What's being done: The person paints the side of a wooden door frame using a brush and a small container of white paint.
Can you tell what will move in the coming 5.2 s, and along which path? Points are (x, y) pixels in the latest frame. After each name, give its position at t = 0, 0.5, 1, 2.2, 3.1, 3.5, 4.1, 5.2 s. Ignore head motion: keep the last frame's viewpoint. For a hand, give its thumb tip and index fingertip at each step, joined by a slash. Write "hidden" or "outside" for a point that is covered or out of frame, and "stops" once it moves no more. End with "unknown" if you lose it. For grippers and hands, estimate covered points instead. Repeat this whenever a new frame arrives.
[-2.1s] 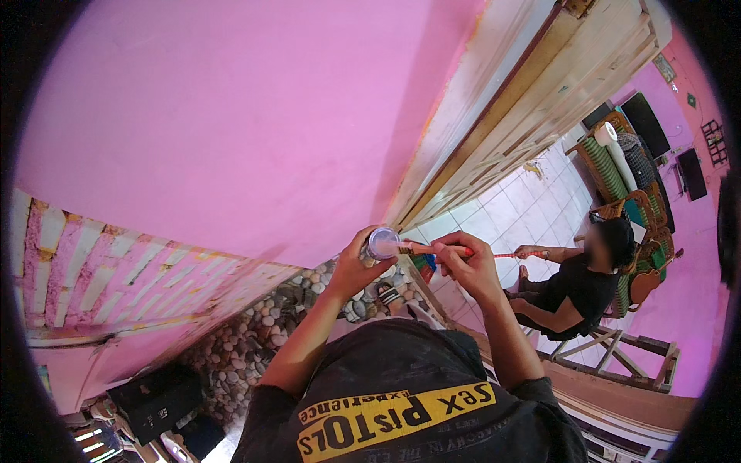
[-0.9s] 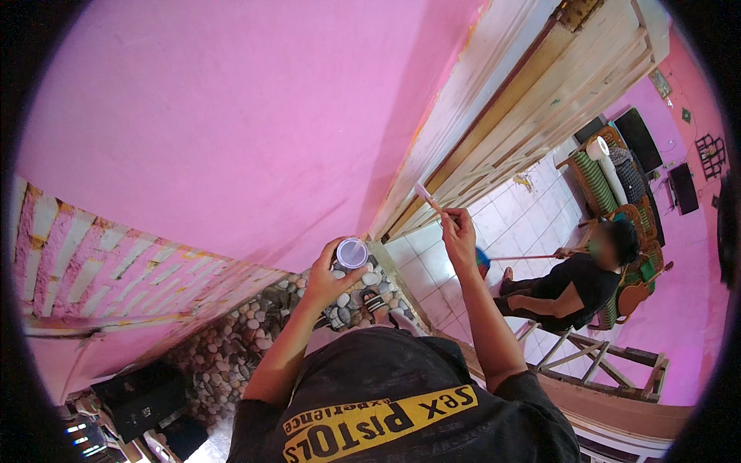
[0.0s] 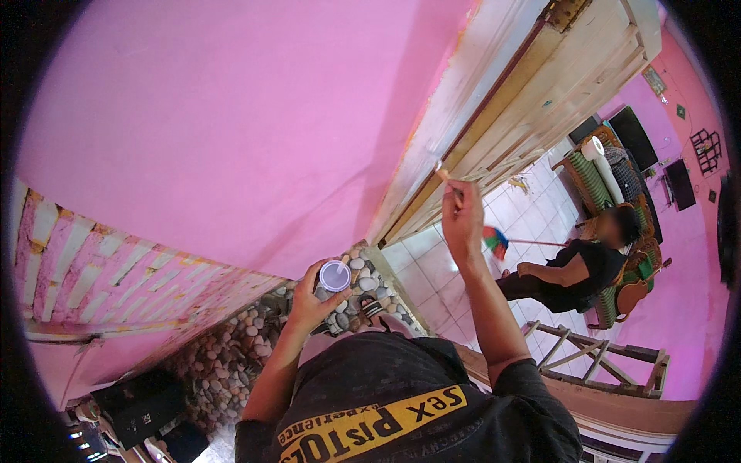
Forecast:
small can of white paint: (333, 277) (338, 278) (340, 280) (345, 277) (345, 259) (351, 259) (350, 264) (372, 206)
paintbrush with red-tipped wooden handle: (447, 179) (449, 176) (450, 175) (451, 152) (428, 215) (393, 270) (373, 263) (443, 190)
left hand: (350, 291)/(332, 261) (354, 293)/(336, 260) (356, 297)/(338, 263) (360, 294)/(345, 259) (360, 275)/(342, 241) (368, 277)/(350, 242) (364, 282)/(350, 246) (392, 222)/(365, 191)
right hand: (449, 190)/(454, 184) (453, 188)/(457, 182) (452, 197)/(456, 191) (459, 175)/(461, 168) (459, 228)/(463, 217) (407, 273)/(413, 265) (372, 265)/(379, 257) (480, 196)/(464, 197)

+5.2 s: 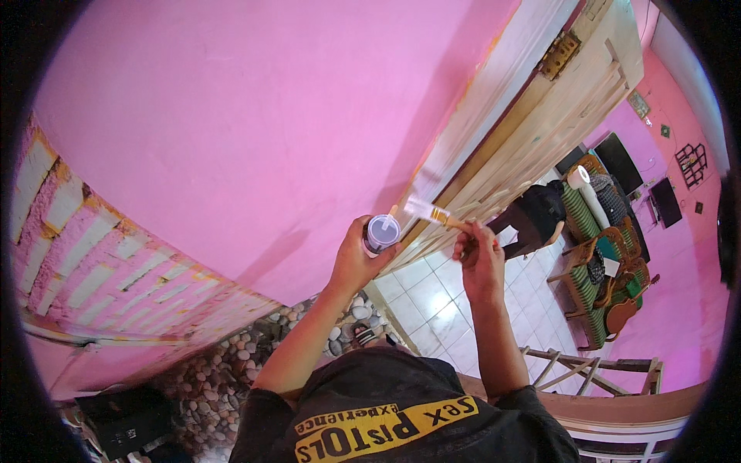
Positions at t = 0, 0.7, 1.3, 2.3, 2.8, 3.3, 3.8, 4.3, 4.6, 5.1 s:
small can of white paint: (381, 233) (351, 269) (346, 289) (339, 303) (336, 303) (338, 303) (348, 298) (343, 289) (341, 291) (336, 307)
paintbrush with red-tipped wooden handle: (446, 219) (477, 173) (466, 175) (570, 34) (566, 31) (515, 94) outside (482, 169) (457, 243) (411, 298)
left hand: (399, 248)/(375, 219) (368, 283)/(347, 256) (362, 304)/(342, 275) (355, 319)/(338, 287) (355, 320)/(336, 287) (355, 320)/(337, 288) (364, 314)/(345, 283) (361, 306)/(341, 274) (362, 306)/(342, 277) (351, 322)/(336, 292)
right hand: (478, 223)/(464, 225) (474, 173)/(479, 165) (464, 178)/(467, 169) (580, 39)/(574, 39) (573, 29)/(570, 29) (511, 109)/(514, 95) (601, 3)/outside (499, 178)/(498, 167) (490, 251)/(475, 238) (437, 302)/(428, 296)

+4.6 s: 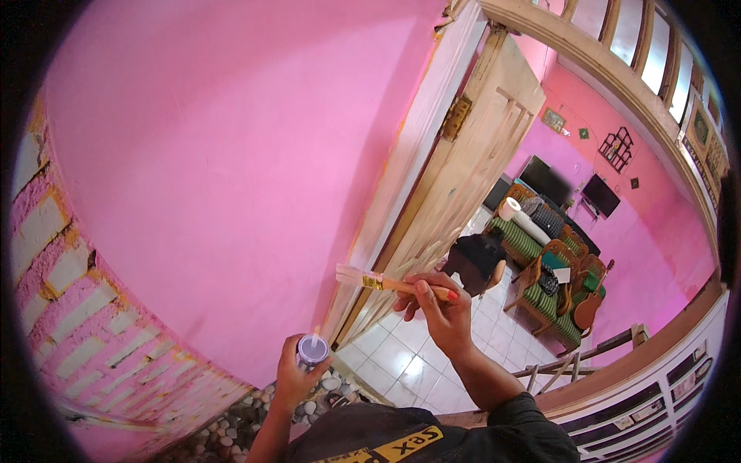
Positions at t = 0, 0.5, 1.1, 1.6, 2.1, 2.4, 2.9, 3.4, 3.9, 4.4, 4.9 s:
small can of white paint: (311, 351) (310, 368) (318, 368) (339, 372) (346, 367) (341, 361) (332, 349) (337, 340) (327, 346) (309, 358) (312, 355)
paintbrush with red-tipped wooden handle: (396, 285) (373, 341) (347, 367) (356, 363) (363, 358) (361, 350) (352, 344) (357, 340) (368, 316) stops
left hand: (333, 360)/(310, 338) (327, 377)/(307, 354) (333, 380)/(316, 354) (351, 382)/(336, 357) (358, 377)/(343, 354) (353, 369)/(342, 348) (341, 355)/(331, 338) (346, 347)/(337, 332) (337, 352)/(325, 339) (320, 363)/(306, 351) (323, 361)/(310, 347)
right hand: (422, 283)/(409, 278) (394, 338)/(387, 337) (352, 368)/(356, 362) (353, 366)/(356, 362) (361, 359)/(364, 356) (360, 352)/(364, 348) (360, 339)/(358, 342) (369, 336)/(364, 338) (376, 317)/(373, 313) (366, 322)/(365, 319) (368, 317)/(367, 313)

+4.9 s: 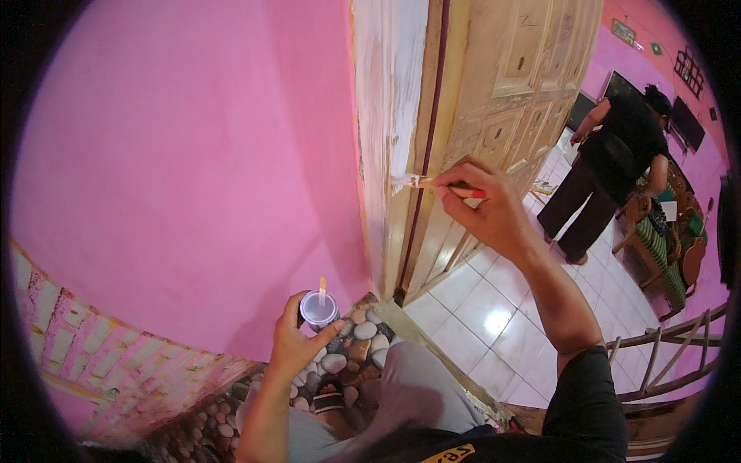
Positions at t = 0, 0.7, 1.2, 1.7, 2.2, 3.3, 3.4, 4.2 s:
paintbrush with red-tipped wooden handle: (437, 185) (463, 77) (448, 147) (461, 133) (465, 138) (425, 219) (428, 210) (447, 212)
right hand: (446, 190)/(441, 181) (462, 81)/(459, 75) (445, 164)/(444, 160) (458, 152)/(460, 146) (473, 147)/(470, 143) (428, 227)/(426, 216) (429, 222)/(427, 211) (462, 207)/(454, 209)

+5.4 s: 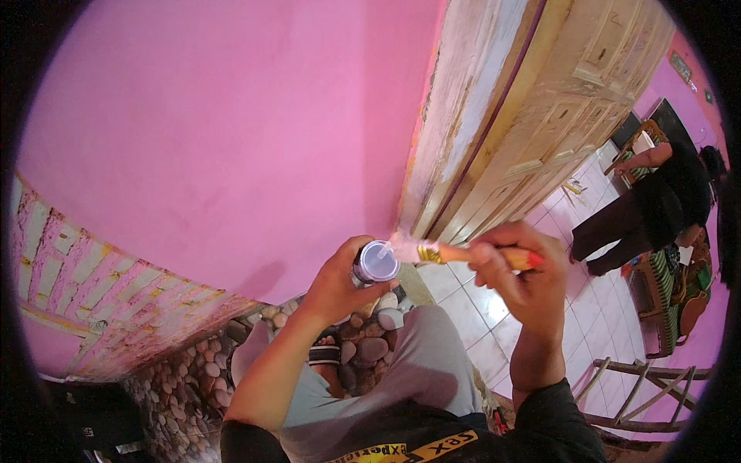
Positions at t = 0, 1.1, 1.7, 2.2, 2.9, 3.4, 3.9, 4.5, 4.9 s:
small can of white paint: (376, 263) (386, 262) (409, 226) (392, 228) (369, 234) stops
paintbrush with red-tipped wooden handle: (461, 253) (438, 240) (466, 223) (497, 186) (516, 145) (492, 180) (485, 200) (489, 191) (497, 195)
left hand: (395, 284)/(377, 241) (404, 286)/(388, 244) (428, 246)/(407, 209) (412, 245)/(389, 212) (390, 250)/(369, 218) stops
right hand: (485, 241)/(488, 237) (456, 217)/(453, 227) (499, 216)/(483, 222) (514, 180)/(507, 185) (534, 149)/(519, 148) (505, 168)/(490, 174) (506, 192)/(493, 197) (499, 183)/(492, 190) (506, 190)/(501, 193)

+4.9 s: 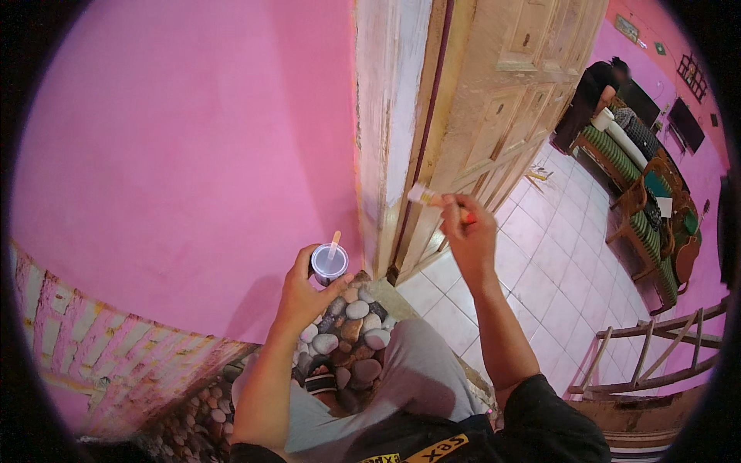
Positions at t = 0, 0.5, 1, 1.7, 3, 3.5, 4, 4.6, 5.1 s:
small can of white paint: (329, 264) (332, 262) (327, 263) (328, 263) (357, 275) (361, 283) (365, 269) (347, 263) (335, 266)
paintbrush with red-tipped wooden handle: (441, 203) (437, 202) (451, 152) (429, 209) (405, 269) (391, 273) (407, 263) (419, 240) (415, 249)
left hand: (352, 277)/(326, 249) (355, 277)/(330, 248) (349, 277)/(325, 249) (349, 278)/(325, 248) (373, 292)/(354, 255) (377, 302)/(364, 267) (384, 285)/(363, 253) (368, 276)/(343, 249) (355, 280)/(329, 252)
right hand: (447, 197)/(445, 200) (445, 193)/(446, 195) (458, 139)/(459, 143) (436, 199)/(434, 204) (409, 268)/(413, 263) (387, 274)/(391, 270) (433, 252)/(423, 258) (432, 237)/(429, 241) (423, 242)/(421, 248)

